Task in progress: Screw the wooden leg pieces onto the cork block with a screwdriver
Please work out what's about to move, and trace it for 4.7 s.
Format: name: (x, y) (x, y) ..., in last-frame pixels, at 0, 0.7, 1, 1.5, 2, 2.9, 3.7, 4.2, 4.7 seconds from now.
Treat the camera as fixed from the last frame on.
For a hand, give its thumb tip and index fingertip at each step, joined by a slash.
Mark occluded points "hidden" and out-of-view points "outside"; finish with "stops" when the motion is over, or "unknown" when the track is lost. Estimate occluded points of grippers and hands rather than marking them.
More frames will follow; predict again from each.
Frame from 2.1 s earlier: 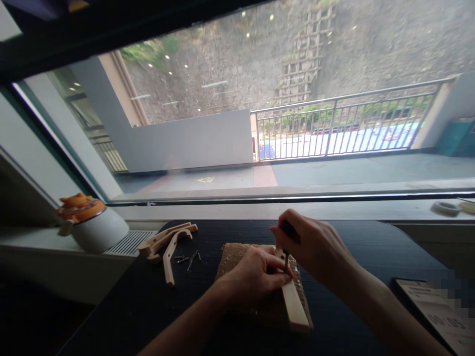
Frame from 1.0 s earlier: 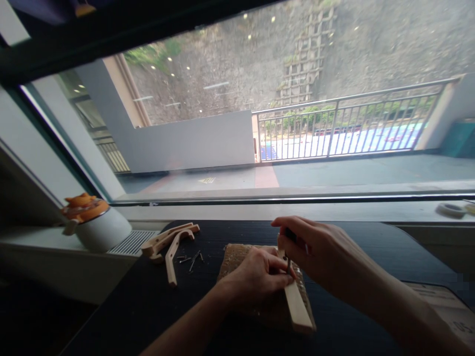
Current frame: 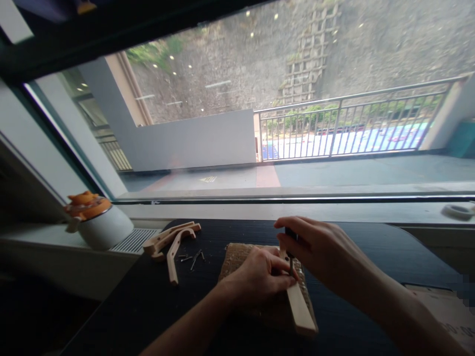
right hand: (283, 235)/(276, 231) (283, 239)/(272, 226) (282, 232)/(286, 233) (286, 235)/(277, 228) (284, 233)/(281, 223) (284, 237)/(276, 231) (284, 234)/(282, 228) (282, 240)/(271, 230) (279, 229)/(287, 232)

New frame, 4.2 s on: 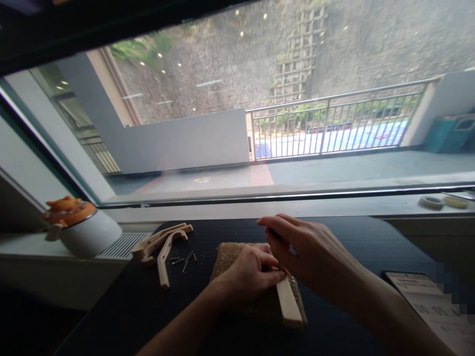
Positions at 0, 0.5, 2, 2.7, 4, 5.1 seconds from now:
right hand: (270, 236)/(259, 228) (267, 227)/(275, 229) (271, 225)/(280, 234) (269, 225)/(280, 234) (264, 227)/(262, 228) (271, 236)/(264, 231)

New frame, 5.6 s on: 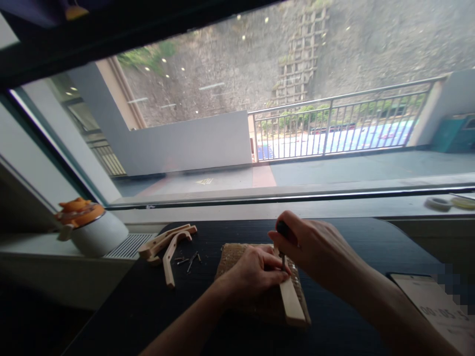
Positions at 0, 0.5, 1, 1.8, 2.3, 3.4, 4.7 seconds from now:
black-handled screwdriver: (283, 244) (284, 243) (282, 246) (283, 244) (286, 247) (282, 263) (247, 248)
brown cork block: (259, 284) (259, 282) (259, 284) (259, 283) (258, 286) (249, 309) (208, 225)
curved wooden leg piece: (288, 289) (288, 288) (287, 288) (288, 288) (287, 286) (287, 286) (215, 225)
left hand: (290, 277)/(295, 280) (289, 277)/(298, 278) (289, 277)/(295, 280) (289, 277)/(296, 279) (273, 262)/(280, 253) (257, 287)/(253, 274) (212, 241)/(203, 224)
right hand: (274, 231)/(278, 232) (274, 228)/(283, 232) (275, 236)/(268, 232) (274, 235)/(275, 235) (280, 235)/(279, 234) (273, 253)/(280, 262) (254, 259)/(250, 243)

